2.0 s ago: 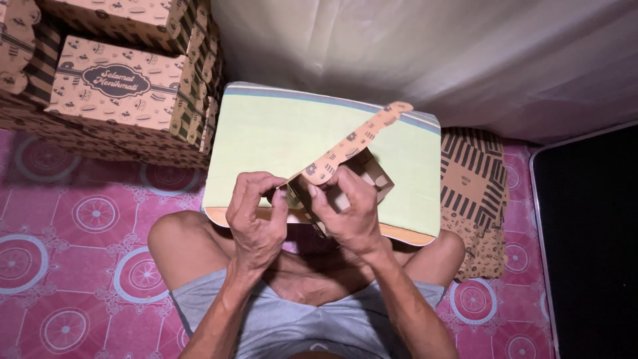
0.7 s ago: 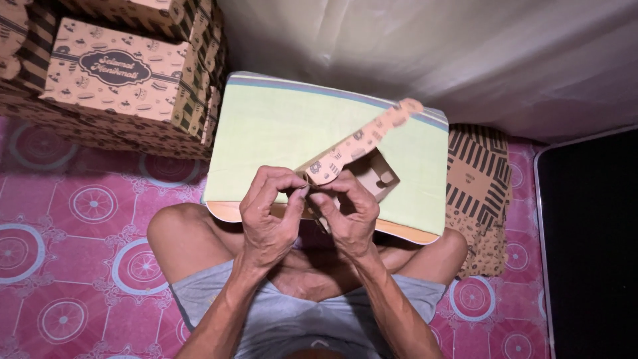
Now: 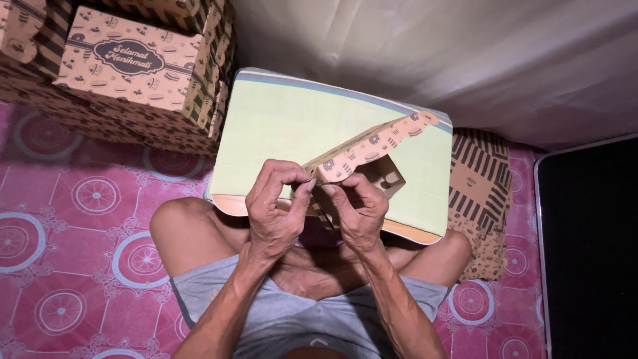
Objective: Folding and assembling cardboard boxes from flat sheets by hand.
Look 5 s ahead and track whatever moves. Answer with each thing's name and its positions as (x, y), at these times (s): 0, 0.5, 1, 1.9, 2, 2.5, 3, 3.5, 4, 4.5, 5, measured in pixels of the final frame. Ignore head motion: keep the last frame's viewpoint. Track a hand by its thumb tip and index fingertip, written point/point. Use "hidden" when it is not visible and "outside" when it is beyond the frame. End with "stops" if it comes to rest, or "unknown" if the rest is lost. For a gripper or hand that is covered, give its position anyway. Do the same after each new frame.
printed cardboard box with lid: (359, 174) (358, 176) (358, 176) (355, 171) (355, 173) (351, 168) (353, 165) (345, 187) (331, 182) (330, 187) (325, 184)
left hand: (311, 178)/(308, 180) (310, 180)/(307, 179) (307, 184)/(313, 182) (322, 201)/(320, 193) (324, 200)/(314, 193) (313, 190)/(305, 201) (312, 194)/(304, 207) (287, 167)/(283, 180) (272, 151)/(273, 166) (291, 178)/(285, 171) (396, 189)/(395, 189)
right hand: (329, 185)/(332, 190) (324, 189)/(326, 188) (323, 193)/(330, 188) (331, 190)/(333, 189) (329, 189)/(328, 186) (326, 183)/(323, 174) (322, 188)/(324, 178) (408, 167)/(438, 161) (404, 170)/(408, 156) (393, 170)/(396, 167) (384, 182)/(390, 180)

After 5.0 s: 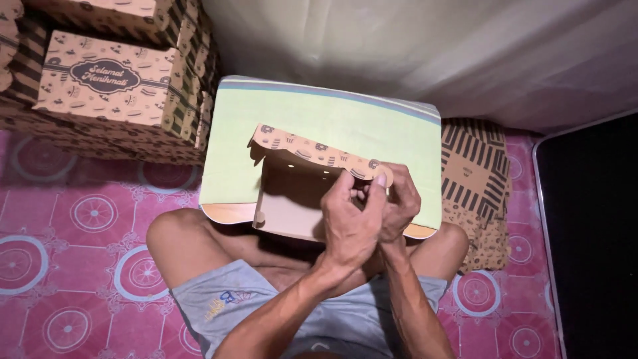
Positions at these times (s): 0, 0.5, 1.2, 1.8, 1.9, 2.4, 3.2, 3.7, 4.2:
printed cardboard box with lid: (307, 184) (299, 184) (294, 180) (287, 179) stops
left hand: (376, 184)/(376, 184) (373, 184)/(357, 182) (354, 180)/(348, 180) (337, 183)/(341, 182) (339, 184)/(340, 182) (337, 185)/(340, 185) (336, 184)/(338, 186) (331, 187)/(334, 189) (332, 183)/(340, 178)
right hand: (367, 178)/(373, 176) (361, 181)/(374, 169) (372, 169)/(371, 163) (352, 176)/(359, 172) (352, 177)/(358, 173) (353, 176)/(356, 175) (361, 177)/(360, 180) (359, 179)/(358, 179) (352, 185)/(357, 180)

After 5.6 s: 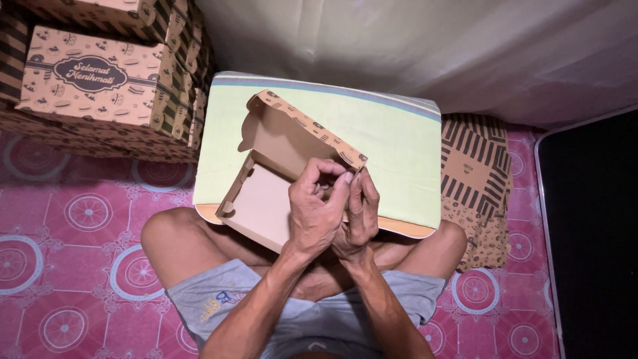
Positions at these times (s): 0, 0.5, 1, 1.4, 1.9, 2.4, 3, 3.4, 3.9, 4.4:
printed cardboard box with lid: (291, 172) (294, 173) (297, 169) (298, 180) (300, 190) (298, 191) (298, 191) (300, 194) (114, 133) (68, 55)
left hand: (346, 178)/(343, 174) (301, 179)/(299, 181) (225, 145)/(231, 141) (247, 180)/(246, 159) (245, 218)/(261, 194) (242, 220)/(255, 200) (257, 233)/(250, 202) (260, 230)/(246, 203) (62, 186)/(60, 173) (57, 150)/outside
right hand: (334, 200)/(357, 182) (344, 186)/(373, 168) (355, 163)/(363, 144) (336, 191)/(340, 162) (341, 212)/(328, 186) (341, 223)/(326, 190) (344, 224)/(329, 195) (320, 237)/(352, 199) (289, 234)/(291, 209) (295, 234)/(290, 219)

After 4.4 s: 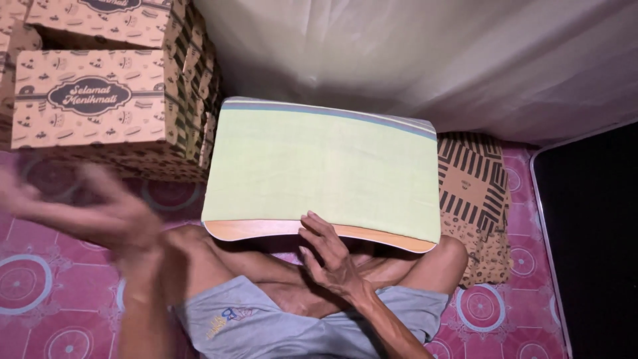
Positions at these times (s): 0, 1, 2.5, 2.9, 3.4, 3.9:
die-cut cardboard box sheet: (471, 203) (471, 203) (468, 206) (480, 210) (525, 209) (390, 211)
left hand: (92, 167)/(3, 182) (174, 149)/(120, 130) (261, 187)/(252, 177) (258, 186)/(252, 178) (256, 188)/(250, 179) (254, 190)/(248, 180)
right hand: (303, 247)/(298, 232) (319, 250)/(316, 238) (480, 235)/(496, 235) (527, 232)/(523, 232) (597, 178)/(610, 191) (420, 114)/(420, 124)

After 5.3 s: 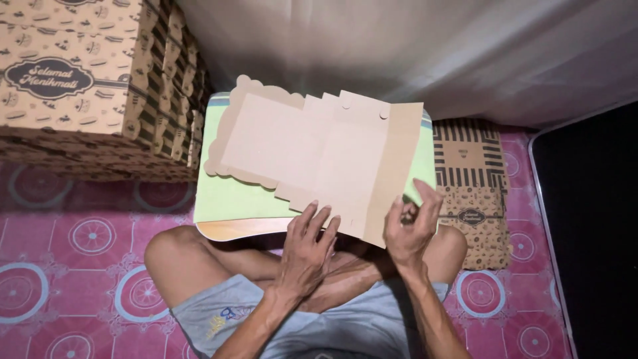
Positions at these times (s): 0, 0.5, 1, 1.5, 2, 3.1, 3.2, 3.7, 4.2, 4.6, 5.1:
die-cut cardboard box sheet: (319, 155) (314, 155) (310, 155) (309, 153) (311, 154) (309, 151) (309, 150) (307, 150) (304, 150) (299, 150) (297, 152)
left hand: (332, 236)/(337, 218) (311, 230)/(317, 219) (322, 238)/(328, 222) (327, 241)/(333, 220) (326, 246)/(338, 224) (343, 236)/(337, 209) (344, 238)/(339, 209) (354, 229)/(335, 217) (350, 213)/(331, 218) (344, 216)/(328, 213) (303, 252)/(295, 239)
right hand: (404, 198)/(415, 184) (382, 228)/(378, 222) (378, 226)/(376, 219) (394, 226)/(377, 215) (385, 219)/(379, 215) (405, 136)/(429, 120) (406, 128)/(423, 111) (405, 145)/(397, 140) (366, 139)/(366, 133) (363, 125)/(358, 129) (364, 138)/(362, 140)

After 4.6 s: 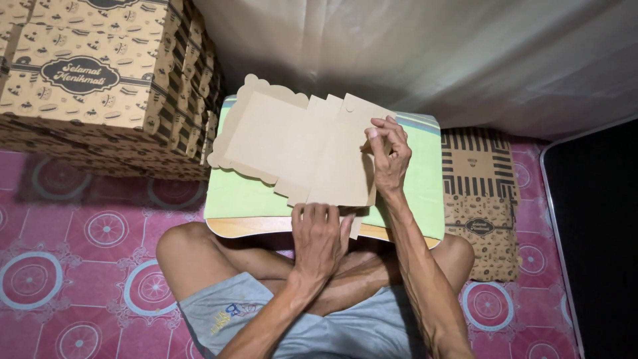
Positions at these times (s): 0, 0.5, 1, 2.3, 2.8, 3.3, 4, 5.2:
left hand: (350, 218)/(335, 214) (309, 251)/(301, 239) (319, 239)/(316, 227) (331, 204)/(332, 199) (333, 220)/(318, 214) (328, 229)/(329, 229) (321, 229)/(318, 236) (331, 219)/(333, 223)
right hand: (372, 129)/(367, 133) (372, 141)/(370, 143) (375, 202)/(355, 186) (356, 211)/(356, 208) (343, 222)/(345, 223) (342, 221)/(343, 222) (344, 219)/(344, 221) (336, 209)/(338, 216)

